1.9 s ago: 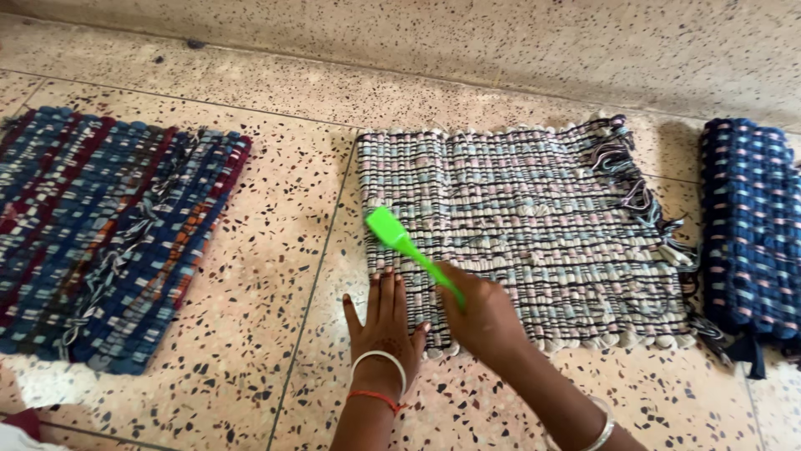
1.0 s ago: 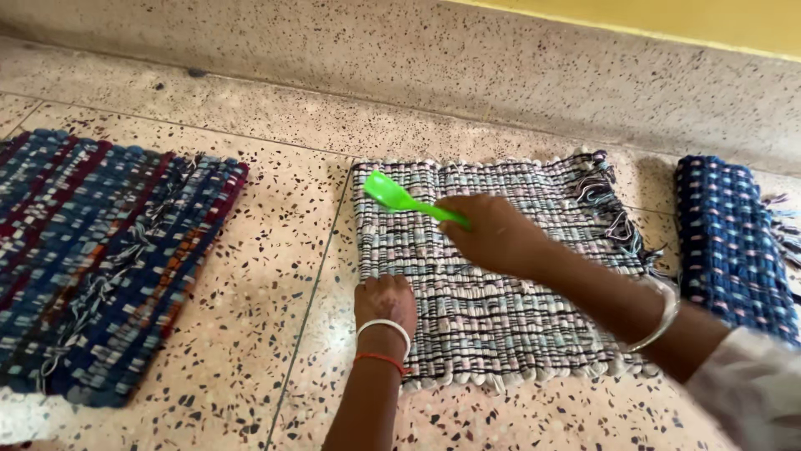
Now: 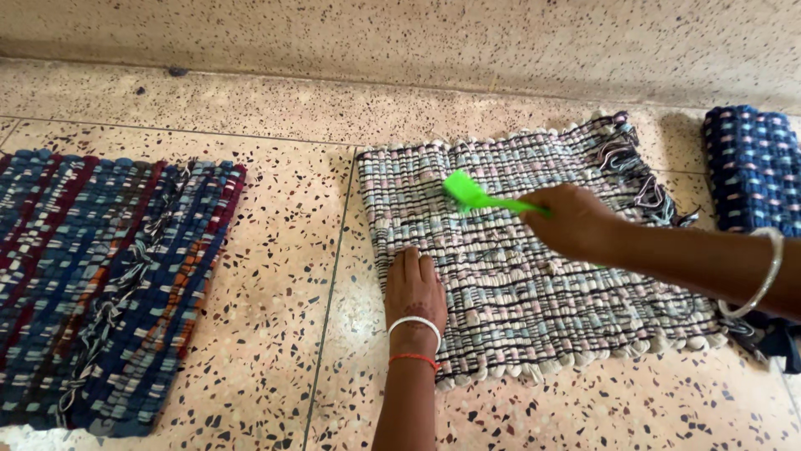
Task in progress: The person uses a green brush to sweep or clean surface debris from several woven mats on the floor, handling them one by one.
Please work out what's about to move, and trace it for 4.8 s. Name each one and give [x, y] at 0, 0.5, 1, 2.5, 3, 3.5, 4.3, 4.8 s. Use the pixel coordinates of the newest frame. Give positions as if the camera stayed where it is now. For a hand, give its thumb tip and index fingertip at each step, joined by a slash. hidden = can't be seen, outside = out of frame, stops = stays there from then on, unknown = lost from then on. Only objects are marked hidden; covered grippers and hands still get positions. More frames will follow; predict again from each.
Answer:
green plastic brush: [508, 204] [457, 198] [435, 203] [459, 147] [425, 166] [442, 151] [429, 206] [460, 217]
left hand: [438, 280]/[426, 262] [441, 269]/[427, 258] [446, 263]/[400, 230] [445, 261]/[398, 228] [447, 263]/[400, 230] [446, 264]/[402, 231] [443, 264]/[398, 233] [442, 264]/[393, 231]
right hand: [521, 211]/[514, 209] [469, 205]/[464, 210] [439, 210]/[437, 209] [469, 151]/[465, 160] [420, 171]/[426, 170] [450, 165]/[457, 173] [438, 214]/[437, 210] [478, 234]/[471, 225]

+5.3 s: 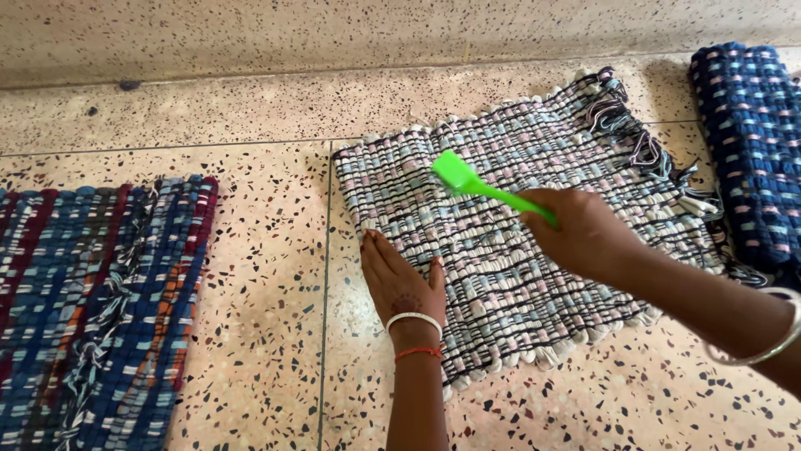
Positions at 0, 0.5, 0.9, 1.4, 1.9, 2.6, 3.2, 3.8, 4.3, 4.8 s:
green plastic brush: [506, 197] [493, 199] [420, 204] [479, 181] [497, 197] [431, 270] [467, 255] [464, 237] [512, 237] [513, 280]
left hand: [436, 257]/[369, 234] [439, 257]/[363, 238] [437, 259]/[365, 241] [437, 262]/[367, 240] [435, 260]/[365, 239] [454, 334]/[372, 302] [451, 333]/[376, 307] [451, 333]/[391, 302] [447, 331]/[392, 305] [446, 330]/[366, 311]
right hand: [523, 218]/[514, 211] [510, 215]/[500, 203] [438, 217]/[433, 196] [495, 200]/[487, 201] [509, 214]/[502, 214] [457, 289]/[443, 269] [493, 279]/[478, 259] [485, 263]/[473, 248] [529, 262]/[519, 242] [538, 308]/[523, 280]

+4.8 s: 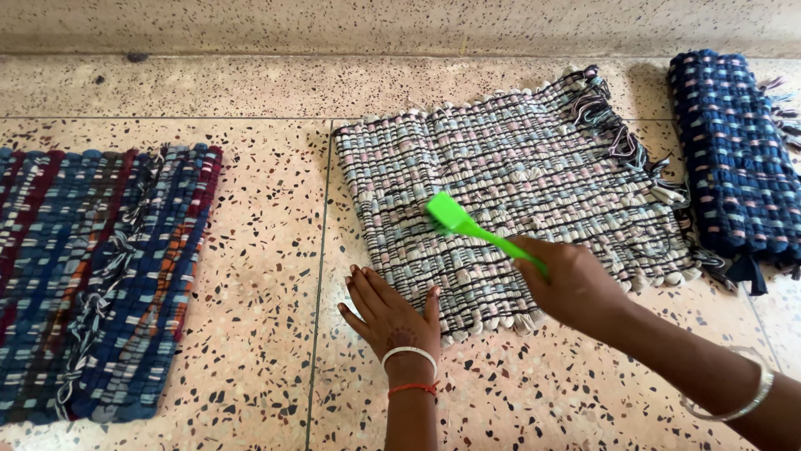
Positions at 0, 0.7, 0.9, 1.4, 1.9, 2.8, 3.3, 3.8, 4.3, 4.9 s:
green plastic brush: [496, 241] [520, 255] [465, 281] [497, 263] [519, 281] [464, 318] [474, 347] [475, 354] [499, 359] [495, 378]
left hand: [433, 288]/[362, 266] [435, 289]/[369, 269] [434, 289]/[370, 270] [434, 290]/[378, 266] [436, 297]/[381, 272] [449, 348]/[395, 306] [451, 357]/[386, 309] [452, 357]/[384, 310] [448, 362]/[383, 312] [437, 356]/[381, 308]
right hand: [517, 263]/[505, 242] [537, 282]/[524, 258] [496, 307]/[484, 280] [522, 298]/[514, 271] [541, 316]/[528, 285] [495, 350]/[481, 320] [507, 381]/[493, 348] [512, 388]/[495, 348] [535, 395]/[522, 358] [541, 414]/[525, 376]

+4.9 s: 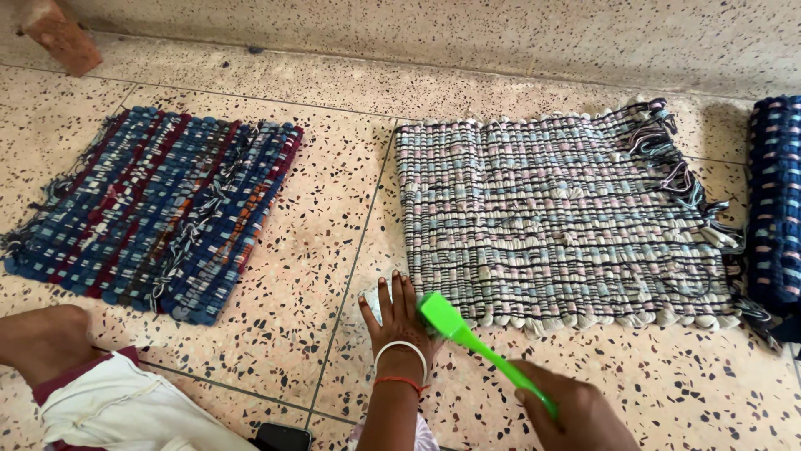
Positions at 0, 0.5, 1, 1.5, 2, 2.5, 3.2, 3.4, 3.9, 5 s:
green plastic brush: [491, 356] [513, 342] [537, 335] [549, 324] [522, 316] [485, 302] [512, 287] [540, 281] [524, 269] [468, 266]
right hand: [526, 395]/[519, 361] [543, 387]/[538, 355] [560, 378]/[559, 344] [574, 366]/[580, 335] [545, 356]/[541, 325] [510, 331]/[501, 303] [534, 320]/[528, 294] [556, 316]/[555, 292] [543, 299]/[543, 277] [489, 293]/[484, 268]

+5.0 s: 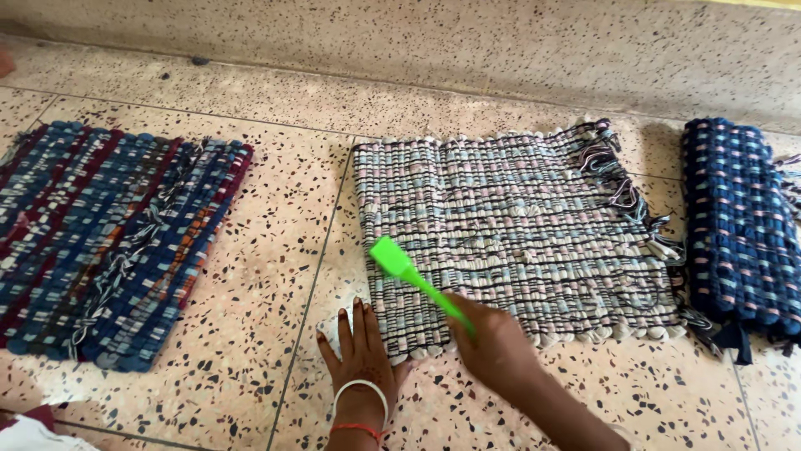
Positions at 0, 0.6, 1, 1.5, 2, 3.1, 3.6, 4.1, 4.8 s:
green plastic brush: [432, 292] [435, 303] [501, 284] [495, 316] [492, 341] [511, 332] [514, 255] [488, 226] [492, 209]
left hand: [411, 362]/[362, 308] [413, 364]/[364, 309] [412, 359]/[364, 305] [408, 364]/[363, 309] [408, 364]/[359, 309] [408, 362]/[358, 309] [415, 367]/[364, 312] [405, 327]/[366, 304] [396, 263]/[401, 273]
right hand: [454, 320]/[448, 294] [464, 327]/[457, 299] [509, 315]/[512, 291] [514, 348]/[511, 321] [518, 380]/[506, 347] [535, 366]/[525, 335] [521, 289]/[526, 261] [511, 279]/[505, 242] [439, 281]/[457, 245]

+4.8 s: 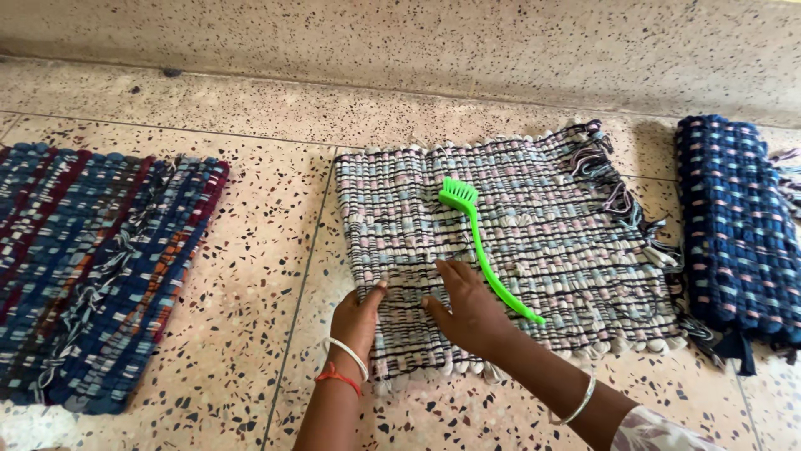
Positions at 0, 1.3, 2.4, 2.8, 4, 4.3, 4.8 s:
green plastic brush: [479, 251] [479, 251] [479, 251] [479, 251] [479, 251] [486, 212] [499, 213]
white and black woven mat: [498, 251] [506, 235] [451, 243] [454, 238] [456, 224] [446, 225] [449, 223]
left hand: [382, 282]/[388, 291] [397, 253]/[380, 241] [361, 240]/[344, 209] [380, 287]/[357, 247] [390, 307]/[374, 280] [382, 300]/[368, 281] [392, 306]/[374, 266]
right hand: [428, 302]/[444, 262] [440, 273]/[462, 232] [367, 314]/[366, 263] [384, 304]/[384, 255] [481, 302]/[438, 274] [478, 277]/[478, 240] [511, 263]/[502, 234]

